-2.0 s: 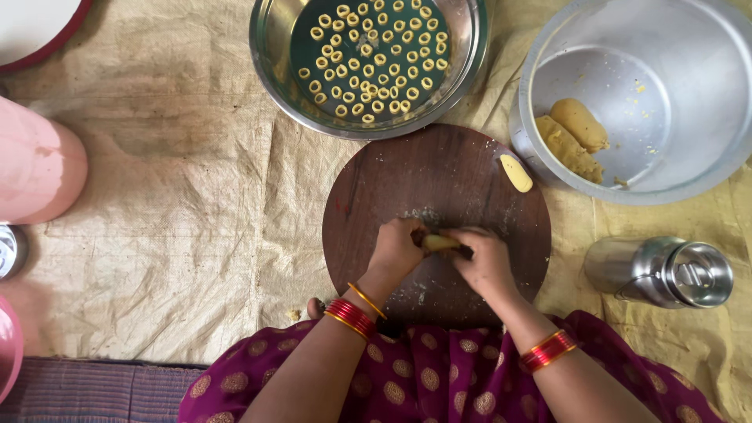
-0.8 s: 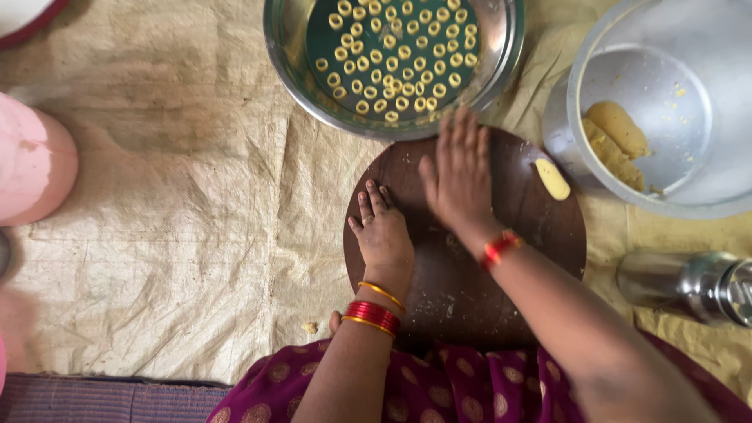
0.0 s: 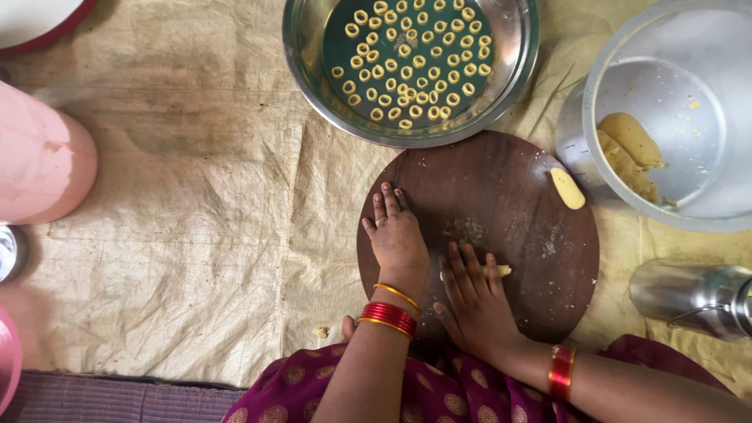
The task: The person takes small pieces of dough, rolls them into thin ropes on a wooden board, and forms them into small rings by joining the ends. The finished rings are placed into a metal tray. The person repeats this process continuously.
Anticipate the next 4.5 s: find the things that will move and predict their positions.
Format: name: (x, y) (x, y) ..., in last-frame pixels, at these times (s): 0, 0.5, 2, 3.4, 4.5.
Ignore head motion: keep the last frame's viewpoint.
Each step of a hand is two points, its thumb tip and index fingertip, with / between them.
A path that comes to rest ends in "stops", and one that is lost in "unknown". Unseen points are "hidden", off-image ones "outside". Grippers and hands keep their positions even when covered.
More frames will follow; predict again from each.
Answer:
thick oblong dough piece: (568, 188) (568, 188) (568, 188) (568, 188) (526, 208)
yellow dough rope: (479, 271) (483, 264) (469, 193) (496, 254) (444, 239)
left hand: (404, 226)/(395, 188) (401, 225)/(392, 188) (401, 227)/(395, 192) (502, 262)/(494, 253) (443, 242)/(442, 238)
right hand: (429, 299)/(439, 251) (425, 284)/(426, 241) (452, 154)/(488, 105) (502, 266)/(502, 253) (527, 194)/(537, 169)

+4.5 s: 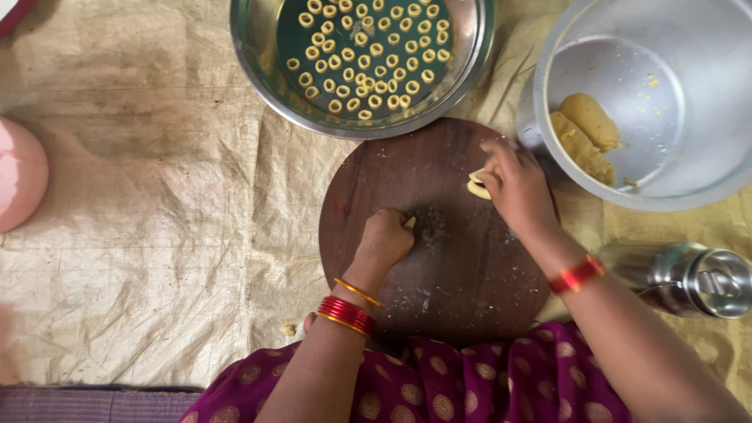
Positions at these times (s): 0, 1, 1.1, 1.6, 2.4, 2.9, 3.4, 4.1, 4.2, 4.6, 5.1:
round dark wooden board: (441, 233) (441, 233) (441, 233) (441, 233) (441, 233) (441, 233) (441, 233) (445, 225) (448, 223) (457, 227) (460, 232)
thick oblong dough piece: (481, 189) (439, 138) (428, 140) (430, 131) stops
yellow dough rope: (408, 226) (400, 243) (400, 244) (442, 240) (431, 280) (439, 266) (438, 240) (453, 259) stops
short slim dough piece: (478, 176) (439, 150) (430, 153) (433, 144) stops
left hand: (405, 228)/(406, 224) (405, 229)/(407, 228) (404, 228)/(406, 226) (427, 227)/(427, 220) (358, 215)/(340, 174) (356, 211)/(339, 173) (355, 206)/(342, 173) (362, 204)/(329, 199) (360, 205)/(327, 199) (366, 232)/(342, 225) (551, 357)/(527, 334)
right hand: (480, 176)/(487, 150) (452, 158)/(445, 130) (443, 151)/(437, 120) (432, 228)/(424, 219) (420, 288)/(411, 260) (398, 277)/(397, 229) (376, 234)/(364, 192) (549, 256)/(552, 256) (552, 254)/(550, 253) (566, 248)/(583, 236) (543, 259)/(560, 236)

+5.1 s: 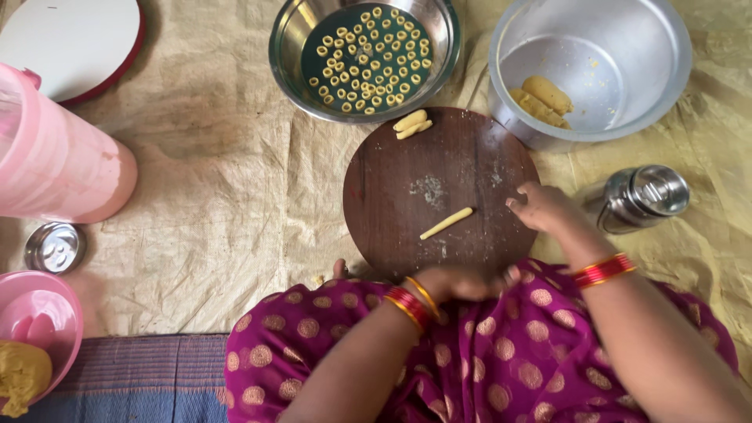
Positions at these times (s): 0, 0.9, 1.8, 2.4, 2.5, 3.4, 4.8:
steel can with lid: (637, 199) (618, 198) (603, 195) (649, 189) (654, 193) (621, 195) (621, 195)
yellow dough rope: (447, 223) (447, 223) (447, 223) (447, 223) (447, 223) (429, 219) (430, 214)
left hand: (517, 273)/(506, 274) (467, 271)/(440, 260) (425, 229)/(393, 224) (402, 208)/(380, 216) (396, 206)/(373, 213) (420, 228)/(406, 213) (397, 186)/(386, 185)
right hand: (506, 202)/(522, 187) (624, 212)/(649, 162) (608, 219)/(624, 162) (652, 198)/(701, 155) (655, 204)/(707, 160) (440, 214)/(431, 202) (426, 214)/(426, 180)

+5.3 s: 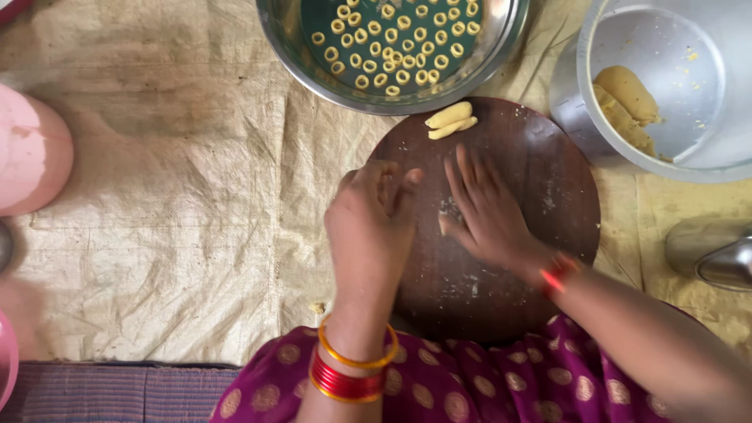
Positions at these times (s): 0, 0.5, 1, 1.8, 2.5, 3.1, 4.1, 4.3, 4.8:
yellow dough rope: (468, 219) (462, 199) (473, 244) (480, 239) (486, 247) (483, 236) (490, 250) (468, 230) (474, 246)
left hand: (414, 175)/(393, 175) (398, 149)/(373, 151) (383, 144)/(370, 148) (382, 145)/(379, 152) (379, 152)/(375, 162) (377, 151)/(368, 159) (394, 156)/(350, 161) (395, 156)/(349, 160) (400, 161)/(348, 164)
right hand: (443, 220)/(454, 164) (438, 158)/(457, 106) (466, 254)/(475, 204) (486, 245)/(495, 195) (487, 274)/(498, 220) (430, 249)/(442, 197) (466, 298)/(452, 254) (453, 231)/(438, 196) (459, 276)/(463, 221)

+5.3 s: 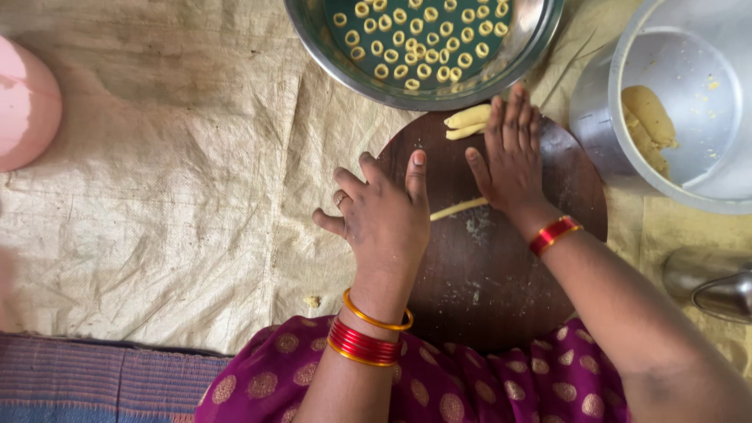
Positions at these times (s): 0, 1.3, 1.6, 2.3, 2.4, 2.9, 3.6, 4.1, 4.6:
yellow dough rope: (475, 204) (480, 261) (481, 207) (470, 253) (479, 226) (485, 270) (487, 254) (507, 259) (490, 254)
left hand: (419, 157)/(359, 158) (408, 142)/(372, 154) (413, 147)/(373, 156) (412, 152)/(372, 160) (413, 153)/(368, 161) (409, 154)/(361, 161) (413, 155)/(340, 145) (485, 233)/(449, 199) (477, 262)/(478, 245)
right hand: (469, 151)/(500, 100) (430, 302)/(437, 249) (412, 176)/(424, 127) (468, 226)/(481, 180) (479, 169)/(506, 124) (487, 293)/(500, 239) (485, 258)/(491, 207) (531, 266)/(526, 253) (500, 263)/(495, 244)

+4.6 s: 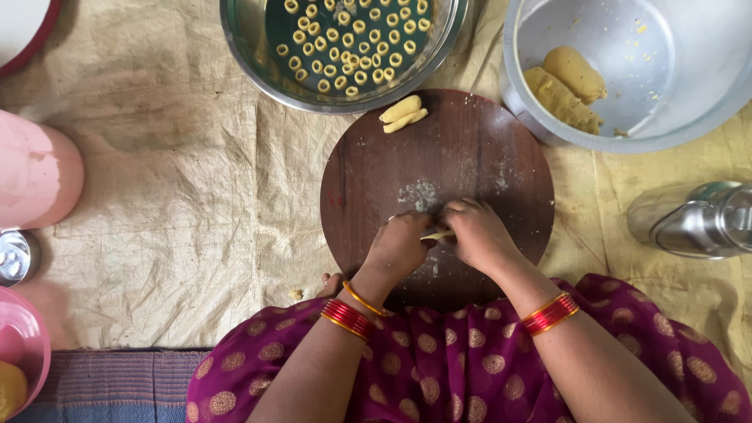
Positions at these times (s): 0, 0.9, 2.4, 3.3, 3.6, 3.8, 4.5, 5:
yellow dough rope: (439, 235) (439, 219) (440, 215) (388, 212) (393, 213) (416, 220) (440, 216) (438, 216)
short thin dough strand: hidden hidden (465, 217) (512, 176) (509, 180) stops
left hand: (426, 244)/(428, 228) (437, 222)/(434, 228) (440, 202)/(450, 207) (367, 172)/(400, 189) (365, 170)/(407, 187) (384, 173)/(423, 199) (420, 207)/(419, 199) (425, 215)/(419, 211)
right hand: (451, 241)/(443, 224) (444, 230)/(440, 217) (461, 208)/(459, 197) (527, 168)/(522, 153) (503, 170)/(495, 162) (462, 180)/(424, 200) (437, 227)/(424, 220) (444, 225)/(432, 210)

